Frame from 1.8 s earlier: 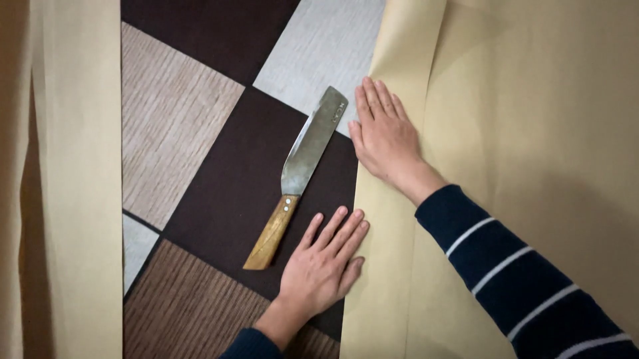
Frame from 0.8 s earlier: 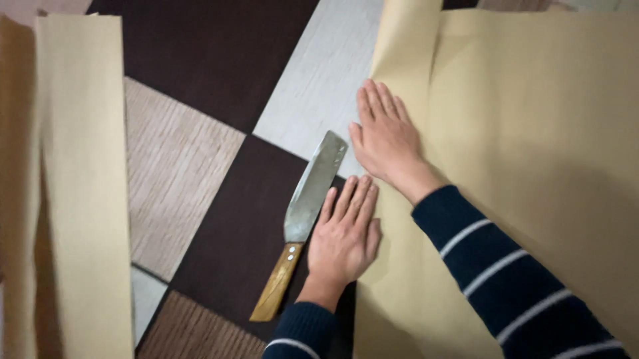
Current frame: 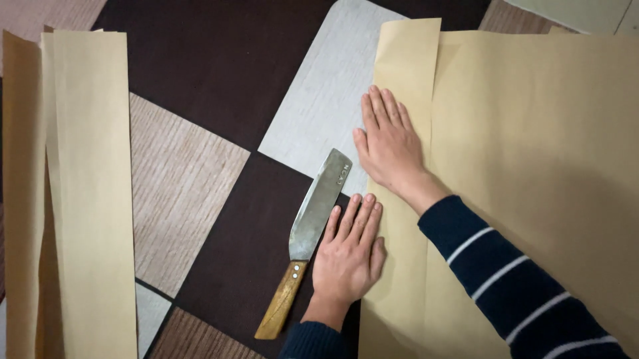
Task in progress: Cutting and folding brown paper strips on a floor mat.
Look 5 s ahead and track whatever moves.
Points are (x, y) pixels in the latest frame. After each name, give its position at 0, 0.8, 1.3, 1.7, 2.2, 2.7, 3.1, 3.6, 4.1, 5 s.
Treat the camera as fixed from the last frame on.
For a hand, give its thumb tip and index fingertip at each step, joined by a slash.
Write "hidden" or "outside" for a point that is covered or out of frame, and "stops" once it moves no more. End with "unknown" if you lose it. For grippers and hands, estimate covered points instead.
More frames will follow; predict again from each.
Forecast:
knife with wooden handle: (305, 243) (305, 243) (305, 243) (305, 243) (305, 243) (305, 243) (297, 239) (281, 348) outside outside
large brown paper sheet: (524, 219) (523, 202) (524, 227) (533, 243) (518, 247) (503, 278) stops
left hand: (381, 240)/(376, 201) (380, 237)/(376, 200) (374, 240)/(370, 202) (367, 244)/(366, 207) outside/(364, 348) outside/(342, 330) (288, 289)/(278, 252) outside/(264, 357) outside outside
right hand: (357, 132)/(368, 96) (359, 69)/(371, 36) (363, 131)/(372, 96) (374, 236)/(373, 200) (372, 237)/(370, 203) (359, 320)/(356, 278) (357, 320)/(355, 278) (353, 321)/(353, 279) (361, 328)/(357, 284) (359, 332)/(357, 286)

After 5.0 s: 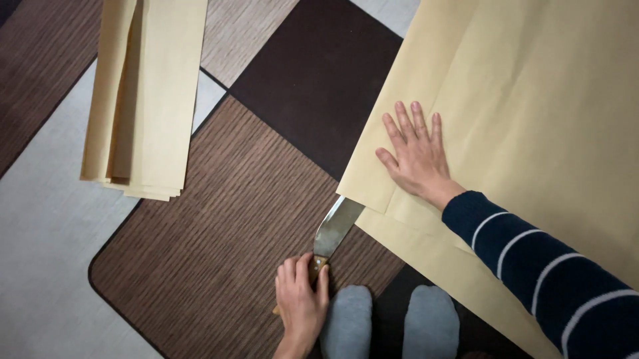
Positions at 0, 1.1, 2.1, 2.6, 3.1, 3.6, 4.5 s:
knife with wooden handle: (327, 240) (316, 245) (315, 241) (319, 234) (319, 240) (324, 226) (326, 209)
left hand: (326, 270)/(310, 255) (313, 275)/(298, 261) (311, 271)/(296, 257) (318, 262)/(301, 248) (317, 269)/(301, 255) (322, 252)/(306, 238) (324, 234)/(309, 220)

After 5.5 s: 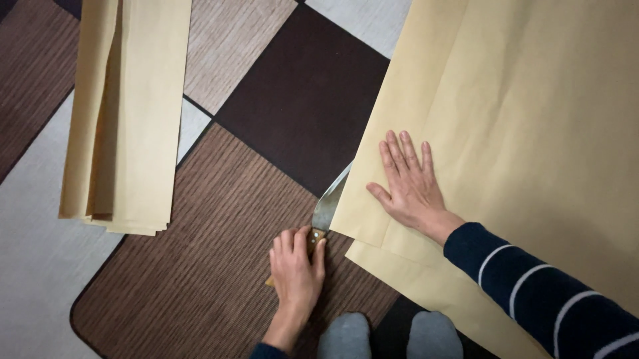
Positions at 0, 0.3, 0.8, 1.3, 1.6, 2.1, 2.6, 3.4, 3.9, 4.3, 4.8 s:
knife with wooden handle: (323, 214) (326, 207) (331, 189) (338, 167) (340, 165) (340, 165) (337, 167) (342, 157) (345, 147) (348, 139) (356, 114)
left hand: (321, 241)/(307, 228) (324, 232)/(309, 219) (331, 215)/(317, 201) (336, 194)/(324, 179) (365, 220)/(373, 188) (375, 214)/(377, 188) (333, 191)/(317, 173) (338, 182)/(324, 167) (340, 172)/(328, 156) (344, 164)/(331, 148) (354, 142)/(342, 125)
right hand: (371, 184)/(385, 141) (372, 184)/(385, 141) (370, 186)/(384, 143) (372, 183)/(385, 142) (378, 178)/(387, 136) (401, 64)/(415, 27) (400, 59)/(416, 23) (405, 54)/(421, 18) stops

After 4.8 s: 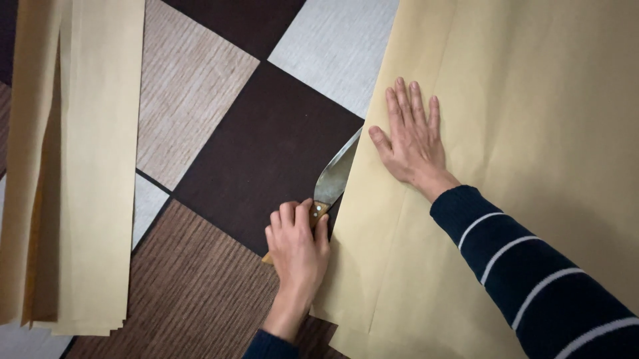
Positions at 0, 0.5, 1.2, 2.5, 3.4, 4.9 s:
knife with wooden handle: (327, 188) (331, 184) (338, 150) (354, 106) (373, 50) outside
left hand: (327, 221)/(313, 203) (326, 214)/(313, 197) (332, 181)/(319, 163) (349, 139)/(337, 123) (367, 90)/(354, 72) (387, 8)/outside

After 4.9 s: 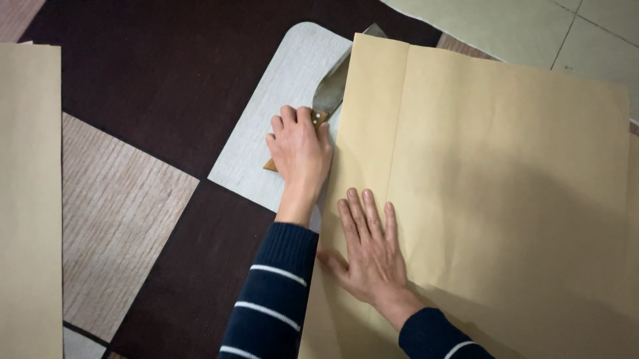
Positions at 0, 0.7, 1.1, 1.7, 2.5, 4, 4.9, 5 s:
knife with wooden handle: (326, 98) (298, 96) (247, 247) (229, 344) stops
brown paper strip: hidden (351, 237) (351, 237) (351, 237) (317, 228) (53, 286) (38, 313) outside
left hand: (321, 127)/(310, 117) (307, 127)/(291, 124) (257, 275)/(235, 264) outside outside outside outside outside
right hand: (320, 252)/(345, 200) (317, 257)/(343, 204) (325, 253)/(334, 229) (337, 262)/(342, 238) (342, 279)/(342, 273) outside/(170, 339) outside/(219, 348) outside/(234, 352)

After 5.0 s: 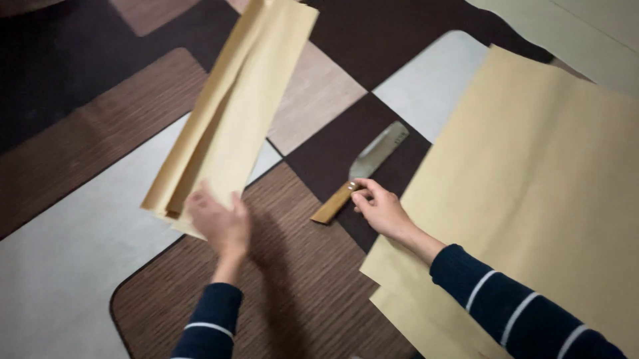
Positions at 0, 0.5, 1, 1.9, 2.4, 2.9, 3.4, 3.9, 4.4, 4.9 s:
large brown paper sheet: (504, 204) (522, 210) (509, 199) (517, 215) (515, 219) (518, 223) stops
left hand: (236, 193)/(205, 181) (386, 246)/(368, 212) (369, 247)/(369, 222) (393, 260)/(404, 228) (391, 275)/(406, 245) (386, 281)/(403, 250) (386, 281)/(403, 252) (386, 282)/(403, 253) (385, 283)/(402, 254) (380, 287)/(396, 257)
right hand: (355, 197)/(356, 181) (443, 264)/(454, 235) (424, 264)/(431, 233) (420, 236)/(424, 240) (425, 243)/(432, 245) (434, 248)/(440, 252) (435, 249)/(441, 252) (436, 251)/(443, 254) stops

